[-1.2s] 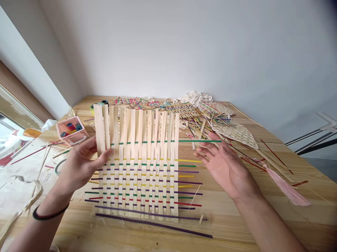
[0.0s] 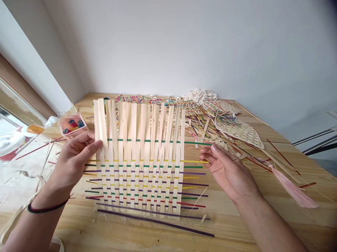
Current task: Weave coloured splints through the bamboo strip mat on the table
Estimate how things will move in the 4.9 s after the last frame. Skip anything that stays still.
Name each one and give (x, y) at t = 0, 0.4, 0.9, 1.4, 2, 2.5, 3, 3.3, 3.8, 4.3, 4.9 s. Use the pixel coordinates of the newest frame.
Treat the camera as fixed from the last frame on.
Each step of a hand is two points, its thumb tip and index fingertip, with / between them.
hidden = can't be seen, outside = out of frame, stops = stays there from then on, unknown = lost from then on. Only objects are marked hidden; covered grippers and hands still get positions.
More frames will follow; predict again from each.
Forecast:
woven bamboo strip mat: (140, 161) (141, 163) (141, 161) (140, 160) (142, 163) (141, 167) (142, 169) stops
green splint: (158, 141) (158, 143) (156, 141) (152, 140) (150, 139) (144, 140) (143, 145) stops
left hand: (103, 140)/(102, 145) (103, 141)/(99, 137) (104, 142)/(96, 138) (93, 135)/(96, 134) (103, 137)/(103, 137) (107, 138)/(107, 139) (113, 142)/(111, 143) (113, 145)/(111, 142) (129, 157)/(129, 152) (122, 150)/(122, 147) (127, 154)/(126, 152)
right hand: (212, 146)/(207, 147) (212, 146)/(208, 148) (218, 145)/(214, 148) (211, 148)/(206, 153) (201, 143)/(197, 149) (180, 139)/(180, 144) (176, 146)/(176, 150) (178, 144)/(176, 146) (187, 141)/(182, 141) (198, 142)/(194, 136) (187, 146)/(182, 141)

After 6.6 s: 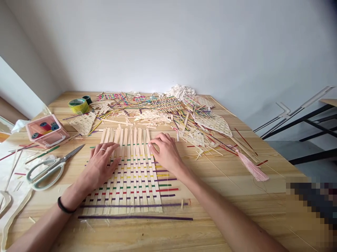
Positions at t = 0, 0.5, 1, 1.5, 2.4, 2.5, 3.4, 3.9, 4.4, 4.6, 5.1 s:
left hand: (118, 157)/(120, 146) (118, 157)/(119, 147) (123, 162)/(121, 147) (123, 163)/(121, 148) (132, 176)/(139, 162) (136, 186)/(146, 168) (128, 172)/(137, 159) (114, 155)/(113, 147) stops
right hand: (150, 145)/(148, 146) (146, 151)/(145, 153) (147, 152)/(147, 155) (149, 155)/(151, 159) (149, 150)/(151, 155) (150, 151)/(151, 156) (180, 124)/(181, 134) (159, 143)/(150, 142) (153, 145)/(143, 139) (158, 151)/(140, 146) (154, 147)/(144, 148)

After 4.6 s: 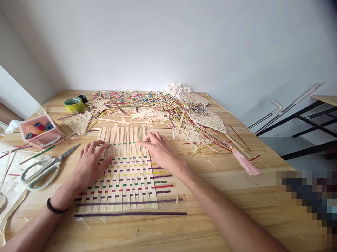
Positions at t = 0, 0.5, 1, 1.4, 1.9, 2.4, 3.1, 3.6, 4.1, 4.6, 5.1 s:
right hand: (153, 149)/(136, 145) (150, 145)/(140, 147) (154, 143)/(144, 147) (149, 145)/(141, 137) (153, 140)/(145, 136) (143, 150)/(139, 148) (145, 148)/(139, 137) (145, 148)/(138, 139) (147, 148)/(142, 149) (153, 146)/(149, 149) (152, 147)/(147, 139)

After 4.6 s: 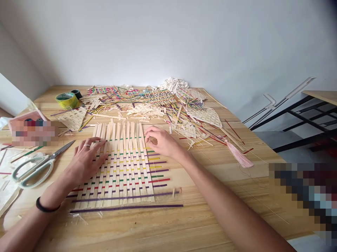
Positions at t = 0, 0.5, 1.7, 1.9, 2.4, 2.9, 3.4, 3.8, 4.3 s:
left hand: (106, 153)/(106, 143) (106, 153)/(106, 143) (107, 149)/(106, 141) (109, 149)/(107, 141) (112, 144)/(106, 142) (114, 145)/(106, 144) (114, 146)/(106, 145) (114, 146)/(106, 145) (108, 148)/(101, 144)
right hand: (150, 141)/(146, 145) (149, 142)/(143, 135) (145, 150)/(144, 139) stops

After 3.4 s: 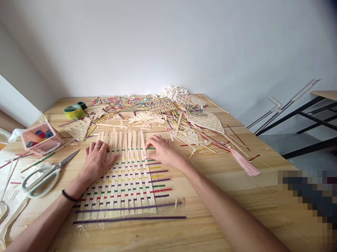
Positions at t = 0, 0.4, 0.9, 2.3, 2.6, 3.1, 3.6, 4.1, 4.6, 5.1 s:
left hand: (117, 154)/(109, 153) (116, 154)/(109, 153) (110, 156)/(104, 153) (109, 159)/(102, 156) (109, 160)/(104, 153) (116, 159)/(114, 153) (122, 158)/(114, 154) stops

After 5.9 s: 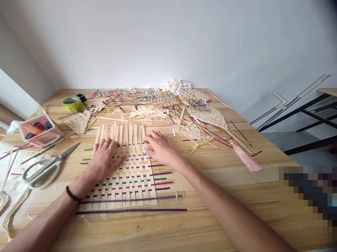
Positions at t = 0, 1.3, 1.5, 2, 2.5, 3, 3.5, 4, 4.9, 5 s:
left hand: (124, 154)/(120, 147) (125, 153)/(120, 149) (118, 149)/(112, 143) (109, 157)/(102, 150) (107, 162)/(101, 151) (106, 163)/(101, 152) (108, 157)/(105, 147) (118, 157)/(114, 150) stops
right hand: (144, 151)/(142, 146) (146, 150)/(144, 148) (145, 150)/(144, 148) (145, 150)/(144, 148) (145, 150)/(144, 148) (145, 150)/(144, 148) (145, 150)/(144, 148) (146, 150)/(144, 148) (131, 151)/(129, 150) (132, 150)/(130, 150)

